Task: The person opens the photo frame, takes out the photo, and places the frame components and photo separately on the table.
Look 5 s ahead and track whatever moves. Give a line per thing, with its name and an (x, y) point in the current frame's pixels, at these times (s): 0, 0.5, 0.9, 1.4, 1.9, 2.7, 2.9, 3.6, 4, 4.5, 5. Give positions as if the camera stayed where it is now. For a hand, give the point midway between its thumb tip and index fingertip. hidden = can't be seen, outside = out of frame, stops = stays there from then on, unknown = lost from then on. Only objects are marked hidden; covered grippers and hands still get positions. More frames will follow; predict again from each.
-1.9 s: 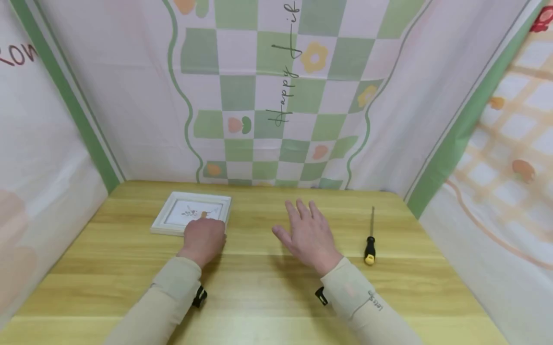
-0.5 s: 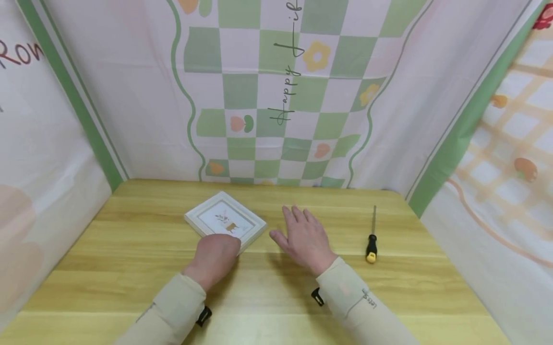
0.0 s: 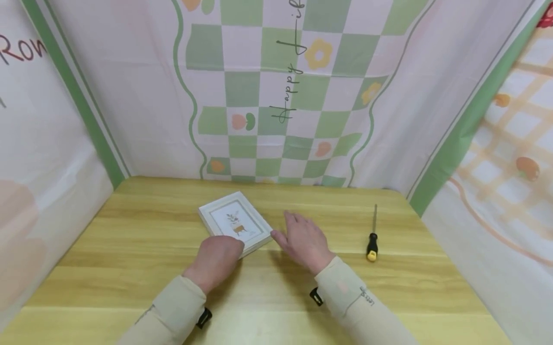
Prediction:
white photo frame: (237, 224) (244, 228) (250, 231) (256, 234) (261, 236) (263, 237) (265, 238) (269, 242) stops
left hand: (244, 254) (247, 258) (249, 261) (252, 263) (254, 265) (263, 262) (264, 251) (256, 255) stops
right hand: (292, 222) (292, 228) (294, 237) (300, 242) (301, 246) (303, 249) (305, 250) (310, 254) (311, 257) (311, 257) (311, 249)

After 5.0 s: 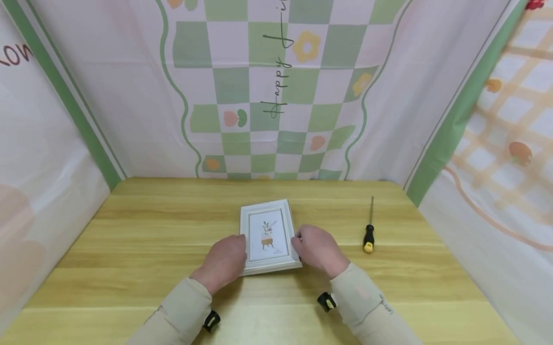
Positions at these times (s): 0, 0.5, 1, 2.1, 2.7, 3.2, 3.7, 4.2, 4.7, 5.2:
white photo frame: (268, 237) (265, 234) (262, 234) (258, 232) (256, 232) (255, 232) (250, 231) (244, 232) (241, 234) (239, 236)
left hand: (255, 253) (256, 245) (282, 220) (285, 221) (282, 211) (280, 214) (269, 213) (258, 215) (249, 215) (240, 218)
right hand: (307, 242) (302, 230) (296, 226) (289, 218) (284, 216) (276, 216) (276, 213) (282, 217) (283, 224) (283, 232)

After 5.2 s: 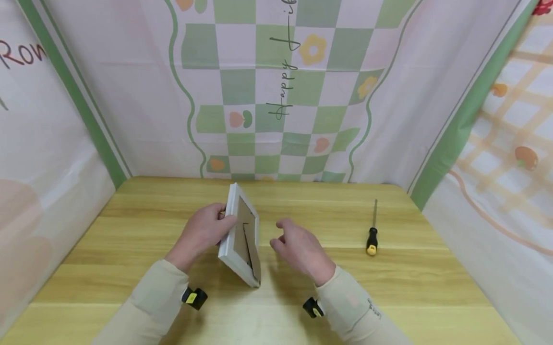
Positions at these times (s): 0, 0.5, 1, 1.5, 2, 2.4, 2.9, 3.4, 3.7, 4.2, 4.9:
white photo frame: (243, 236) (244, 239) (246, 243) (247, 246) (252, 249) (260, 253) (267, 257) stops
left hand: (244, 218) (239, 223) (237, 230) (236, 236) (241, 241) (249, 247) (254, 257) (263, 258) (268, 259) stops
right hand: (286, 233) (285, 240) (286, 245) (286, 245) (290, 246) (301, 254) (307, 254) (309, 254) (320, 240) (367, 230) (382, 237)

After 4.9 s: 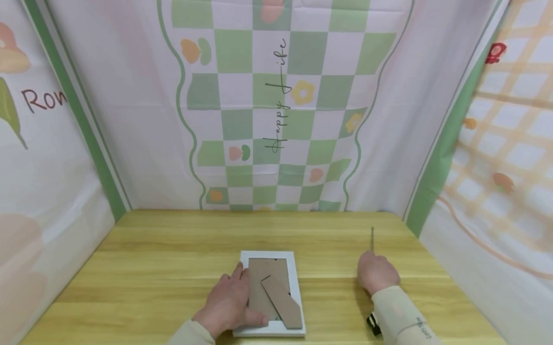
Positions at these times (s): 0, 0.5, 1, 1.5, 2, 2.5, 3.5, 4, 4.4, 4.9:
black and yellow screwdriver: (372, 254) (365, 253) (342, 251) (319, 272) (315, 283) (307, 286) (315, 275) (320, 266) (314, 281) (317, 275)
right hand: (381, 265) (378, 267) (352, 251) (326, 274) (325, 287) (325, 293) (325, 280) (328, 271) (331, 284) (328, 276)

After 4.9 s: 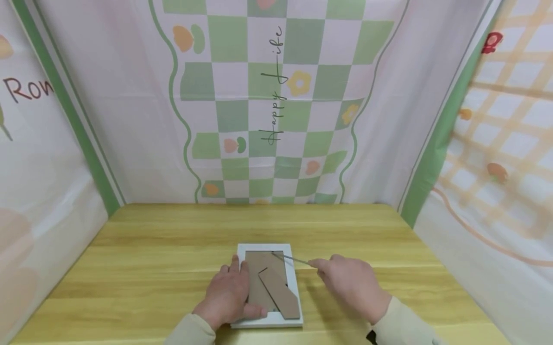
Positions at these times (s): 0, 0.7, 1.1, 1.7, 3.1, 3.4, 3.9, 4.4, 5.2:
black and yellow screwdriver: (314, 265) (317, 250) (318, 254) (314, 266) (318, 243) (319, 252) (317, 260) stops
right hand: (325, 266) (326, 253) (327, 257) (325, 267) (327, 247) (329, 254) (328, 263) stops

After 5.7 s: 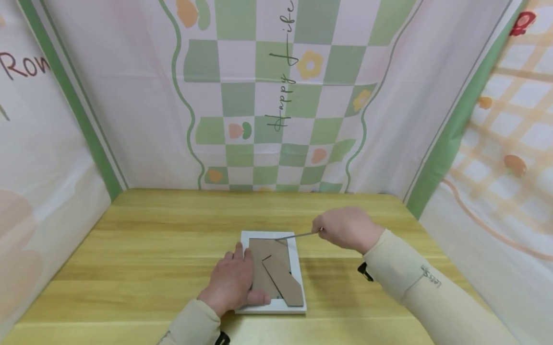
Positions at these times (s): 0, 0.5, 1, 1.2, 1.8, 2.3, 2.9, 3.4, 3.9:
black and yellow screwdriver: (319, 231) (314, 222) (318, 224) (322, 235) (319, 250) (319, 243) (317, 228) (311, 220) (309, 215)
right hand: (328, 235) (326, 224) (327, 227) (330, 236) (332, 247) (333, 246) (326, 232) (324, 221) (322, 215)

